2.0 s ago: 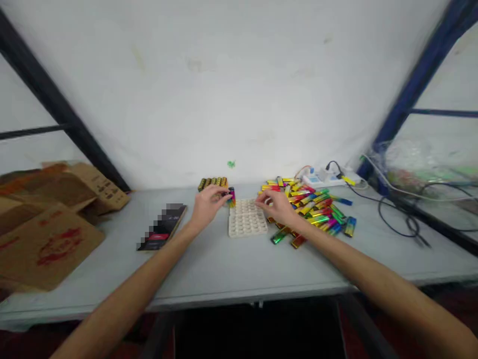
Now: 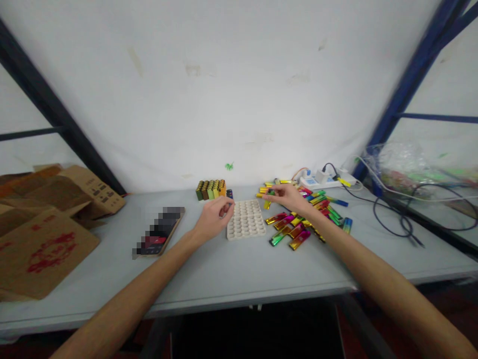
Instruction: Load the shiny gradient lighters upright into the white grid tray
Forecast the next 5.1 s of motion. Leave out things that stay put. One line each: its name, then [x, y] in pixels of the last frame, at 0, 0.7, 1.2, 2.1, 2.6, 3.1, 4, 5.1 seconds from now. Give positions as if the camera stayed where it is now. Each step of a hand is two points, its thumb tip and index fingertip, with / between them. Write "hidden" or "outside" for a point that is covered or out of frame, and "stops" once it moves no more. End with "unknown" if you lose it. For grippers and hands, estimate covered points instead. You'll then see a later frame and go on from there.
green and gold gradient lighter: [269, 196] [269, 197] [269, 198] [238, 202] [231, 206] stops
left hand: [234, 207]/[235, 208] [236, 212]/[238, 212] [238, 213]/[237, 216] [233, 201]/[230, 197] [230, 203]/[230, 198] [231, 206]/[232, 200] [229, 201]/[223, 213] [238, 213]/[231, 225]
right hand: [263, 197]/[268, 199] [258, 196]/[273, 205] [256, 197]/[269, 206] [253, 209]/[253, 205] [250, 228]/[244, 213] [248, 227]/[244, 214] [269, 197]/[269, 198] [262, 191]/[256, 196]

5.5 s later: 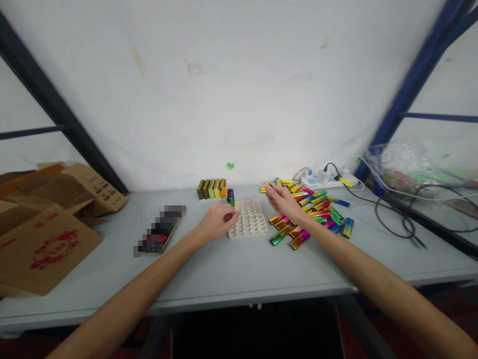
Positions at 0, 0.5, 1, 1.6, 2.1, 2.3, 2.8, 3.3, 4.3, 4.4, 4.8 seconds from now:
red and gold gradient lighter: [272, 197] [275, 194] [257, 196] [246, 208] [231, 207] stops
left hand: [238, 213]/[230, 223] [239, 214]/[230, 224] [239, 207]/[238, 203] [243, 211]/[242, 207] [231, 202]/[228, 198] [230, 202]/[229, 199] [232, 205]/[232, 201] [234, 207]/[235, 203] [233, 218]/[222, 182] [234, 227]/[224, 186] [235, 235]/[229, 194]
right hand: [266, 185]/[271, 200] [264, 191]/[274, 202] [255, 202]/[256, 213] [249, 213]/[253, 221] [255, 204]/[255, 204] [255, 208]/[253, 205] [252, 224]/[247, 211] [251, 220]/[248, 211] [281, 184]/[281, 186] [283, 183]/[283, 184] [278, 191]/[283, 185]

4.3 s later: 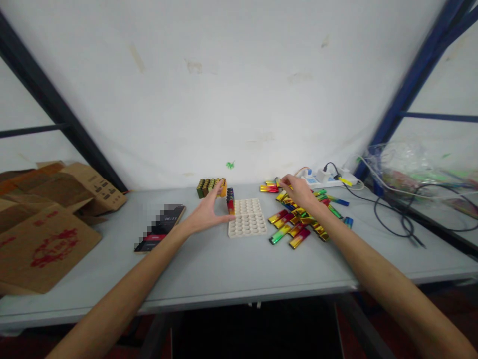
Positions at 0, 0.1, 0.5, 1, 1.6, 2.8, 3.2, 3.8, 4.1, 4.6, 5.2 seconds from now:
red and gold gradient lighter: [276, 217] [276, 217] [276, 217] [276, 217] [275, 212] [265, 199] [269, 198] [262, 195] [250, 200] [239, 212] [232, 210]
left hand: [233, 217]/[222, 181] [234, 226]/[224, 185] [235, 234]/[228, 193] [235, 233]/[231, 195] [236, 232]/[231, 194] [237, 231]/[231, 191] [238, 231]/[231, 193] [233, 226]/[226, 185] [227, 201]/[221, 196] [238, 213]/[238, 213] [232, 209]/[229, 206]
right hand: [281, 184]/[281, 186] [283, 182]/[283, 184] [278, 190]/[283, 184] [280, 210]/[278, 206] [276, 219]/[278, 215] [257, 196]/[259, 203] [257, 196]/[271, 207] [256, 199]/[255, 199] [251, 206]/[250, 211] [240, 218]/[240, 222] [251, 239]/[247, 217]

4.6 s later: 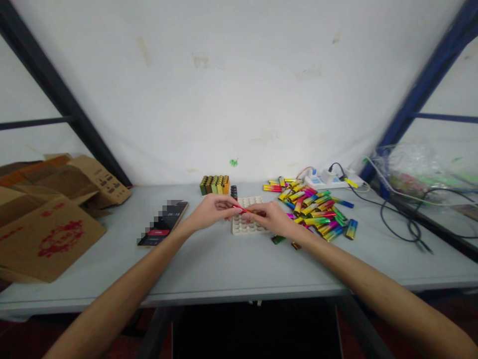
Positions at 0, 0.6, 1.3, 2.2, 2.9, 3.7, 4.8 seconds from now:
left hand: [241, 211]/[241, 210] [235, 206]/[232, 203] [240, 212]/[236, 205] [237, 207]/[235, 201] [237, 209]/[234, 197] [222, 194]/[220, 204] [227, 204]/[226, 210]
right hand: [244, 216]/[243, 220] [253, 237]/[250, 216] [252, 236]/[246, 217] [251, 235]/[245, 216] [254, 213]/[253, 205] [272, 196]/[276, 195] [270, 184]/[269, 184]

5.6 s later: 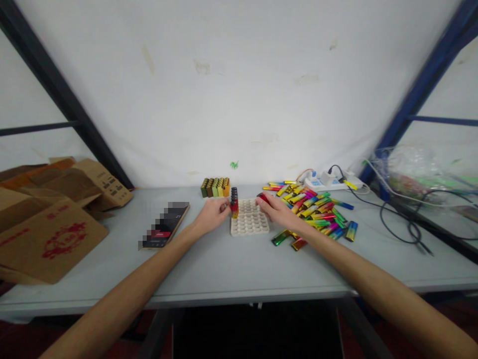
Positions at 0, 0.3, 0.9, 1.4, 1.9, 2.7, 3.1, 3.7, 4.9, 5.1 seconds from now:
red and gold gradient lighter: [264, 199] [270, 204] [264, 204] [253, 209] [239, 202] [235, 212] stops
left hand: [229, 207]/[229, 213] [230, 207]/[228, 213] [226, 199]/[223, 208] [248, 210]/[246, 205] [235, 196]/[232, 195] [236, 207]/[235, 205] [236, 207]/[235, 205] [236, 207]/[235, 205] [234, 203]/[233, 201] [229, 196]/[228, 200]
right hand: [256, 200]/[261, 208] [258, 204]/[272, 212] [253, 205]/[263, 212] [249, 215]/[252, 224] [251, 215]/[251, 213] [258, 211]/[255, 211] [268, 199]/[266, 202] [269, 198]/[268, 200] [274, 200]/[271, 200] [277, 204]/[268, 204]

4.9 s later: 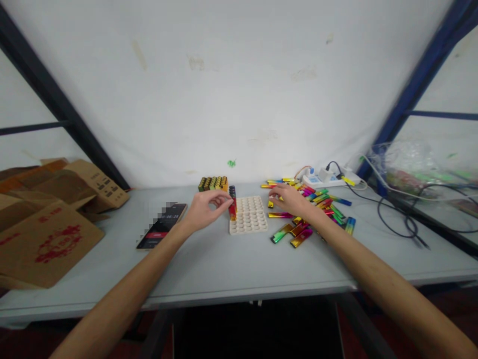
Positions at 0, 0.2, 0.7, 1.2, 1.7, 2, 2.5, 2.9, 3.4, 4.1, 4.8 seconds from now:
silver and gold gradient lighter: [270, 202] [269, 203] [265, 186] [267, 197] [271, 197] [271, 198] [258, 195] [243, 205] [235, 214] stops
left hand: [232, 202]/[230, 200] [226, 194]/[226, 199] [223, 193]/[224, 197] [224, 194]/[224, 199] [226, 196]/[225, 200] [226, 197]/[225, 201] [232, 199]/[230, 201] [241, 208]/[238, 204] [236, 209]/[233, 206] [232, 213]/[230, 210] [229, 202]/[227, 202]
right hand: [272, 198]/[269, 198] [275, 202]/[266, 202] [267, 191]/[261, 185] [262, 192]/[265, 202] [268, 185]/[274, 201] [267, 191]/[272, 202] [258, 193]/[253, 199] [245, 214]/[249, 206] [254, 201]/[253, 201] [263, 195]/[260, 193] [281, 221]/[283, 214]

